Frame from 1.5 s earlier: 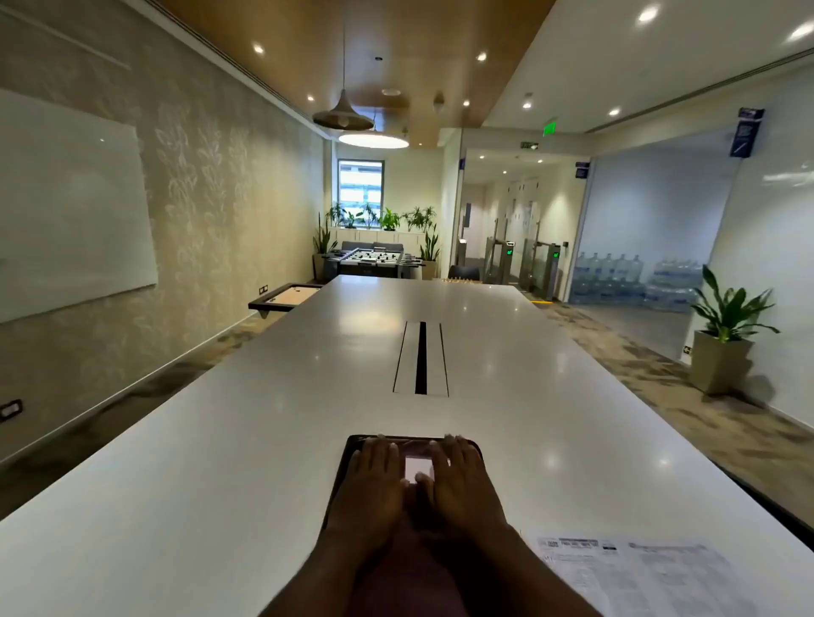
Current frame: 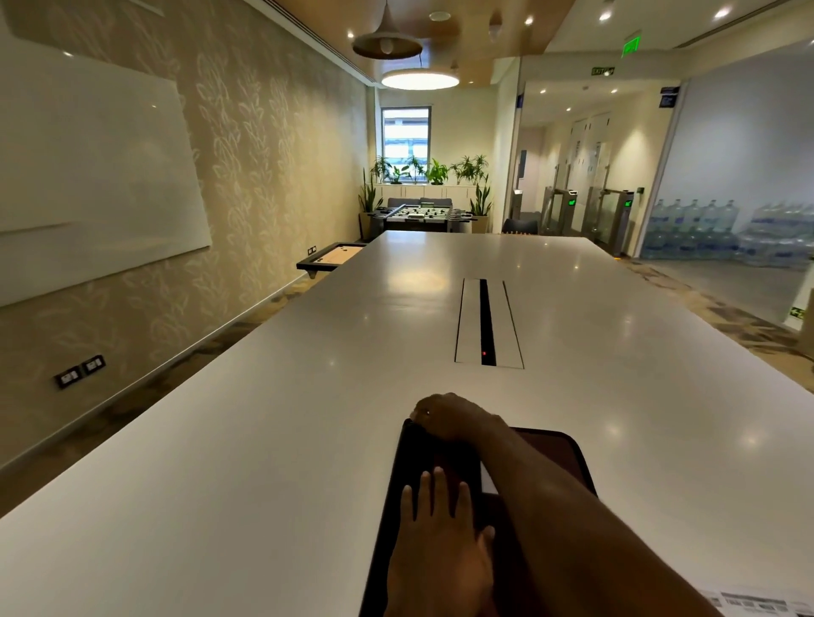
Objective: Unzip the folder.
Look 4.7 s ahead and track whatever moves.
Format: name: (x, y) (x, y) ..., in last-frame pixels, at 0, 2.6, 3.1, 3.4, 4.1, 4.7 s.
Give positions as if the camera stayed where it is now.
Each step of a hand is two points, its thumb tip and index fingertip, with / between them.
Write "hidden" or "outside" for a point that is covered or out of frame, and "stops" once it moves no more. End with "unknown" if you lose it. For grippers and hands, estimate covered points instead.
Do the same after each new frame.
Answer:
maroon zip folder with black trim: (493, 560) (492, 540) (492, 544) (496, 555) (498, 572) (510, 616)
left hand: (488, 551)/(460, 543) (485, 551)/(458, 534) (492, 528)/(462, 468) (556, 562)/(529, 513) outside/(611, 549) outside/(630, 578)
right hand: (414, 414)/(417, 419) (547, 423)/(548, 421) (592, 457)/(593, 460) (587, 459)/(584, 462) (605, 493)/(594, 492) (653, 584)/(633, 579)

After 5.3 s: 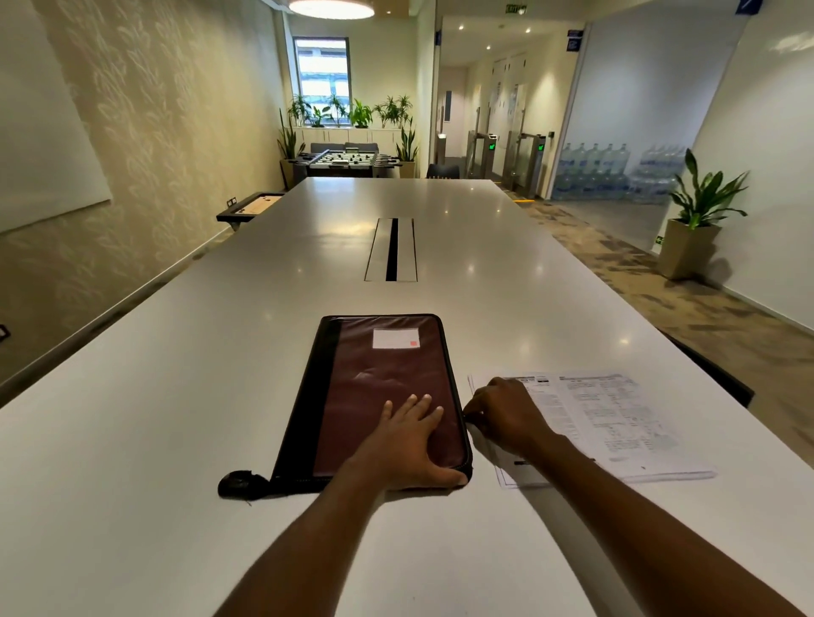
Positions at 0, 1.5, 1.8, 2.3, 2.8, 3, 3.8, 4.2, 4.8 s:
maroon zip folder with black trim: (379, 398) (372, 404) (372, 401) (373, 398) (377, 400) (380, 402) (378, 401) (374, 395) (354, 397)
left hand: (464, 475)/(440, 401) (438, 471)/(435, 460) (397, 436)/(380, 455) (409, 487)/(374, 477) (360, 483)/(351, 472) (296, 492)/(299, 481) (363, 485)/(307, 424) (312, 466)/(290, 417) (382, 431)/(314, 399)
right hand: (467, 416)/(463, 419) (401, 493)/(401, 519) (407, 478)/(412, 481) (407, 476)/(389, 440) (406, 474)/(391, 442) (403, 483)/(391, 445) (401, 430)/(432, 405) (366, 458)/(405, 437) (406, 369)/(424, 321)

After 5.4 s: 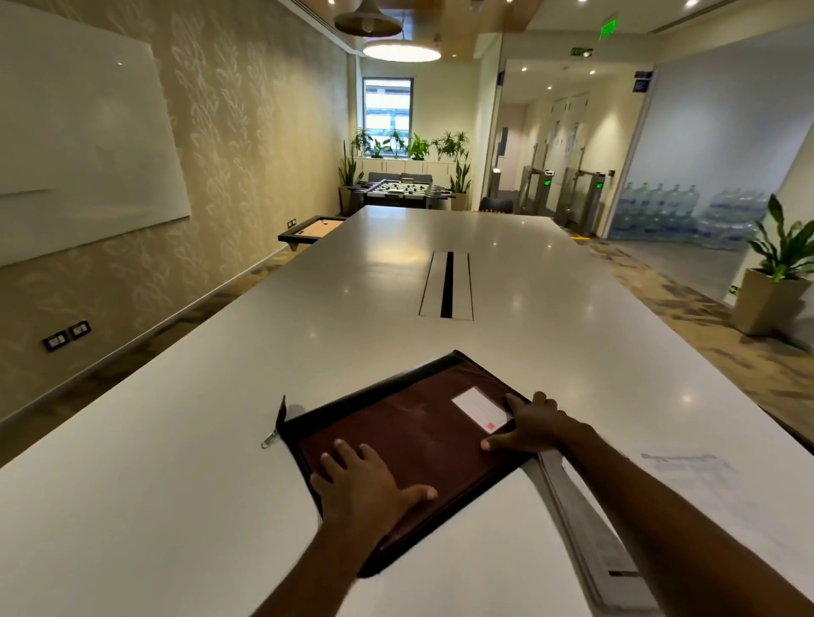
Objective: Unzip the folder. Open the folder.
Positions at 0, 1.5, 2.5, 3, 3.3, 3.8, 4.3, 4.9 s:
maroon zip folder with black trim: (410, 445) (394, 432) (409, 403) (407, 404) (409, 401) (409, 400) (405, 401) (398, 422)
left hand: (435, 485)/(357, 440) (330, 360)/(273, 322) (329, 414)/(305, 411) (319, 407)/(305, 409) (308, 374)/(311, 385) (334, 426)/(322, 435) (449, 454)/(432, 423) (475, 492)/(439, 442)
right hand: (480, 444)/(507, 393) (507, 363)/(526, 380) (483, 366)/(508, 361) (435, 439)/(435, 425) (446, 357)/(450, 362) (491, 288)/(495, 304) (444, 402)/(453, 389) (493, 424)/(487, 433)

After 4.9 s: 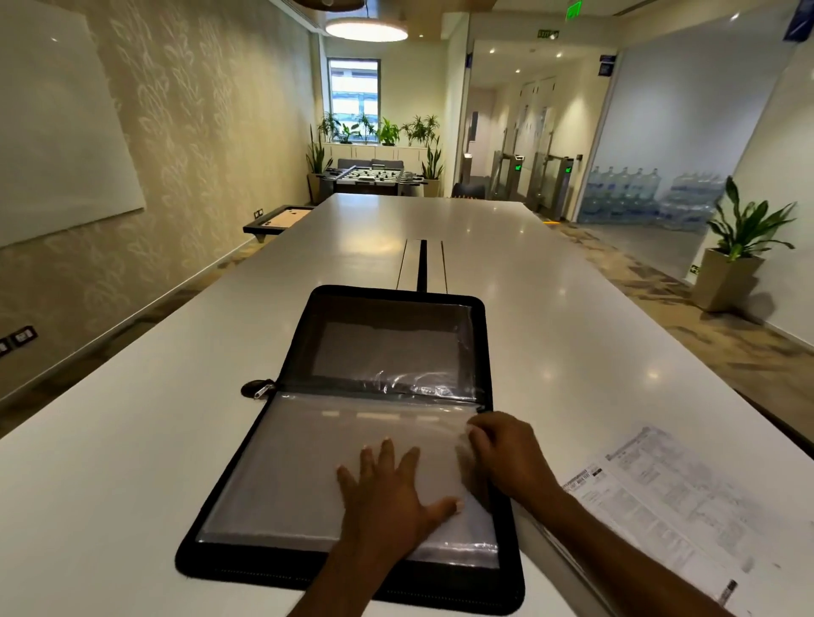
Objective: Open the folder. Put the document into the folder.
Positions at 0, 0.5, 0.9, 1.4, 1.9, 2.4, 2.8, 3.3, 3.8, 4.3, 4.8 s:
printed paper document: (661, 522) (661, 522) (661, 522) (661, 522) (661, 540) (674, 426) (643, 410) (673, 410) (610, 441) (598, 441) (584, 441)
left hand: (456, 499)/(416, 445) (451, 455)/(452, 448) (453, 464)/(451, 462) (568, 471)/(554, 445) (599, 483)/(589, 478) (607, 417)/(616, 402) (589, 419)/(580, 399) (547, 405)/(533, 381) (472, 462)/(464, 475) (466, 433)/(464, 459) (478, 441)/(467, 461)
right hand: (472, 424)/(467, 433) (488, 409)/(476, 434) (480, 393)/(458, 427) (651, 487)/(664, 517) (690, 555)/(732, 569) (742, 449)/(739, 429) (709, 454)/(707, 446) (730, 455)/(726, 460) (637, 482)/(638, 474) (628, 483)/(625, 469) (596, 477)/(598, 463)

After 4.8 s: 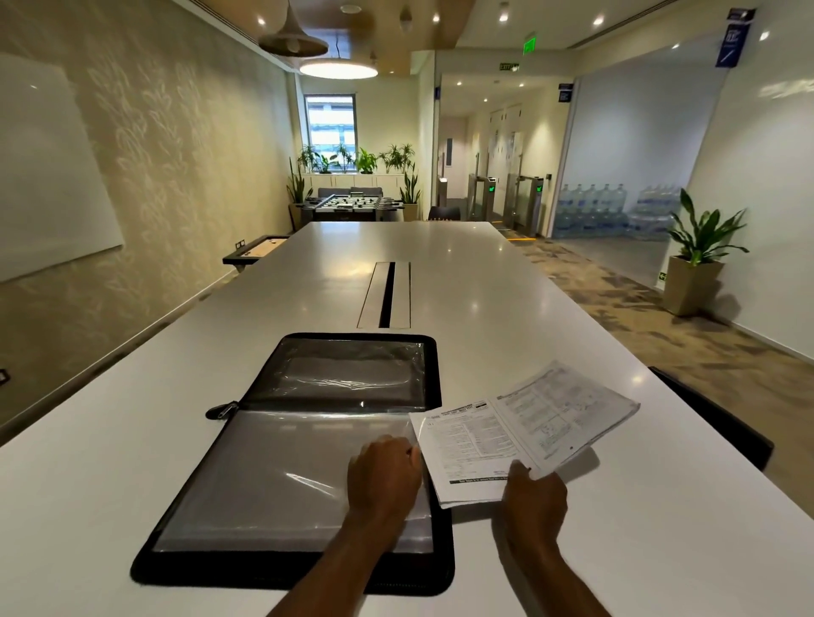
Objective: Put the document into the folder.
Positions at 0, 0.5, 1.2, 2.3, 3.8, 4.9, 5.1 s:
printed paper document: (515, 435) (509, 442) (500, 445) (474, 459) (356, 467) (321, 465) (316, 468)
left hand: (414, 440)/(407, 460) (414, 467)/(411, 462) (427, 477)/(424, 460) (413, 456)/(407, 431) (415, 478)/(404, 452) (414, 471)/(413, 459) (360, 446)/(361, 442)
right hand: (520, 465)/(526, 453) (485, 470)/(506, 450) (471, 477)/(501, 453) (432, 489)/(443, 455) (440, 476)/(437, 486) (428, 465)/(420, 473) (420, 474)/(441, 487)

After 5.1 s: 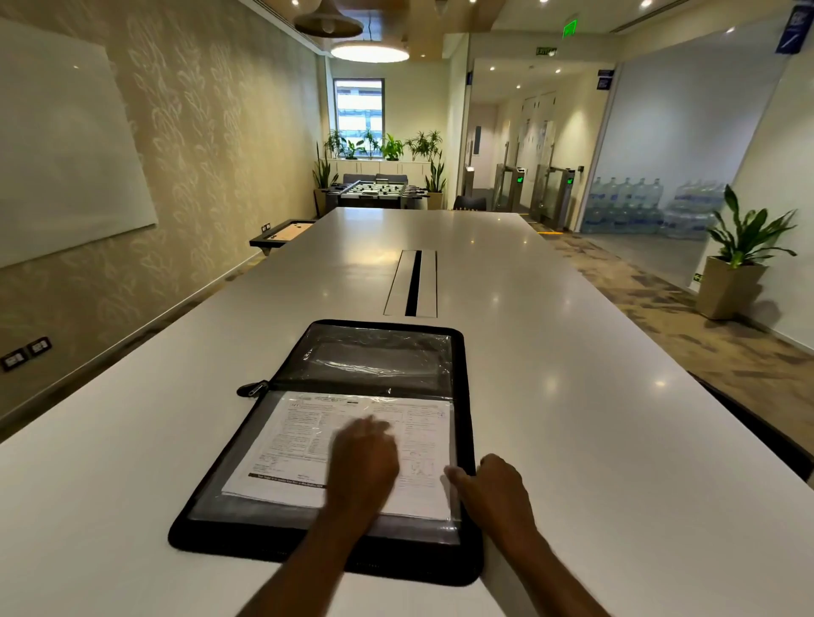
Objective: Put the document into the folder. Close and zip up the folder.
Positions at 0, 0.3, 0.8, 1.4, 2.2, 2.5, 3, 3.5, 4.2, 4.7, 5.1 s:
maroon zip folder with black trim: (354, 429) (352, 427) (386, 430) (382, 431) (387, 410) (420, 410) (451, 424) (449, 421) (444, 424) (435, 434) (435, 432)
printed paper document: (346, 452) (349, 449) (398, 448) (406, 442) (433, 415) (429, 406) hidden hidden hidden hidden hidden
left hand: (390, 433)/(390, 429) (328, 429)/(286, 428) (359, 420)/(323, 426) (344, 435)/(299, 443) (307, 413)/(295, 416) (344, 437)/(346, 405) (385, 471)/(406, 425) (393, 443)/(370, 442) (335, 502)/(356, 451) (318, 520)/(352, 481) (318, 508)/(343, 488)
right hand: (449, 465)/(470, 480) (464, 480)/(469, 476) (507, 420)/(506, 421) (504, 425)/(499, 410) (515, 443)/(525, 438) (519, 412)/(520, 435) (511, 424)/(512, 421) (505, 421)/(503, 416) (372, 536)/(390, 562) (334, 527)/(341, 523) (340, 511)/(347, 512)

